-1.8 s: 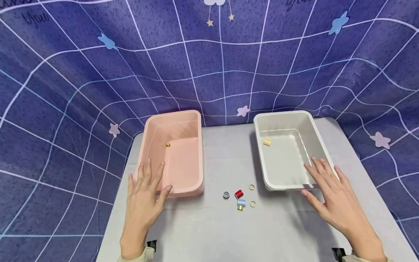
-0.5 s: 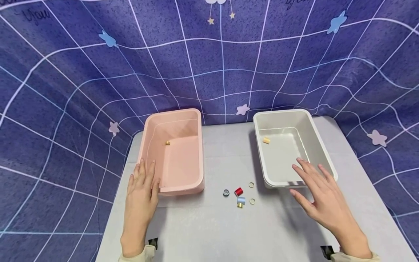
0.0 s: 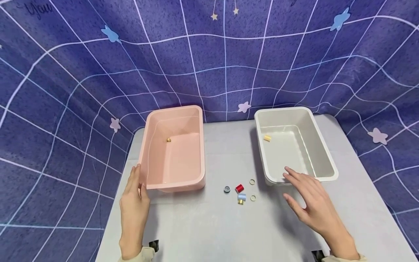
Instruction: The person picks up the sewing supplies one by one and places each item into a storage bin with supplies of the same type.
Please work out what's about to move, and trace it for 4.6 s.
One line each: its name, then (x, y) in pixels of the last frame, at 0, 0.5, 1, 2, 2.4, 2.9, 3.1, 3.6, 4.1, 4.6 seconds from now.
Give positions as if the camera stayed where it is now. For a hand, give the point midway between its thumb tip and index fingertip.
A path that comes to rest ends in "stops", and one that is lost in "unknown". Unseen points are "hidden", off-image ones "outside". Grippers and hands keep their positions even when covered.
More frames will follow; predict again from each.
gold ring: (253, 198) (253, 198) (253, 198) (253, 198) (254, 197) (256, 197) (255, 200) (245, 193) (236, 182) (227, 172)
right hand: (281, 187) (265, 198) (254, 199) (250, 199) (250, 198) (250, 197) (249, 197) (238, 194) (229, 185) (219, 174)

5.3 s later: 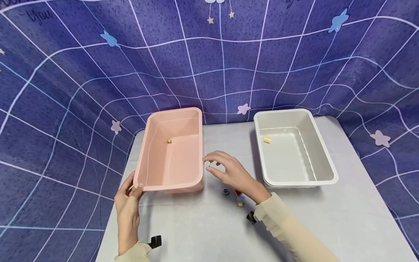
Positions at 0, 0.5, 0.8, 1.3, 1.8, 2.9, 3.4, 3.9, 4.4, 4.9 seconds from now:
gold ring: (207, 164) (194, 151) (187, 146) (172, 135) (165, 129) (170, 132) (171, 132) (171, 129) (171, 129) (173, 146)
right hand: (201, 164) (188, 152) (180, 147) (166, 137) (159, 129) (165, 134) (166, 134) (168, 132) (166, 129) (165, 129)

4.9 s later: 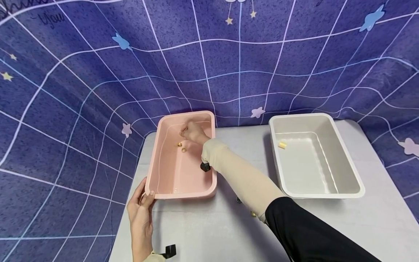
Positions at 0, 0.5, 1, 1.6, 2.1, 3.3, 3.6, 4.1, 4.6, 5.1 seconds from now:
right hand: (176, 133) (172, 134) (163, 134) (162, 142) (169, 159) (214, 176) (219, 183) (229, 191) (240, 196) (247, 201)

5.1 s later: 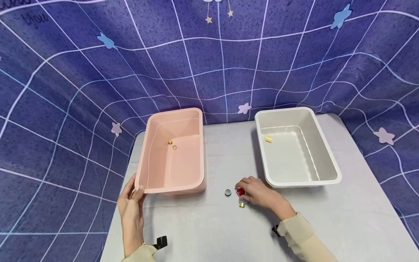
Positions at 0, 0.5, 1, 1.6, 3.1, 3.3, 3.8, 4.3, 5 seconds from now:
red thread spool: (240, 191) (241, 192) (241, 192) (241, 192) (235, 184) (237, 179) (246, 167) (255, 158) (269, 141)
right hand: (234, 193) (236, 194) (236, 193) (236, 192) (229, 186) (231, 181) (240, 170) (249, 160) (263, 142)

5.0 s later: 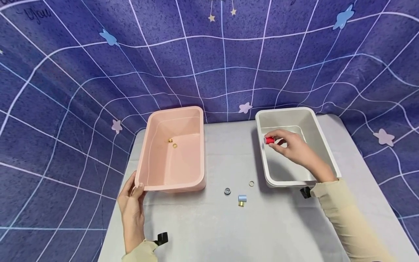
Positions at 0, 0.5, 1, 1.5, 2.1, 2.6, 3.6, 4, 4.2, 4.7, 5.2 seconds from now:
red thread spool: (270, 140) (278, 130) (277, 127) (277, 133) (278, 136) (279, 142) stops
right hand: (263, 142) (271, 131) (271, 128) (271, 135) (273, 137) (275, 136) (273, 131) (272, 130) (273, 134) (270, 151) (264, 171)

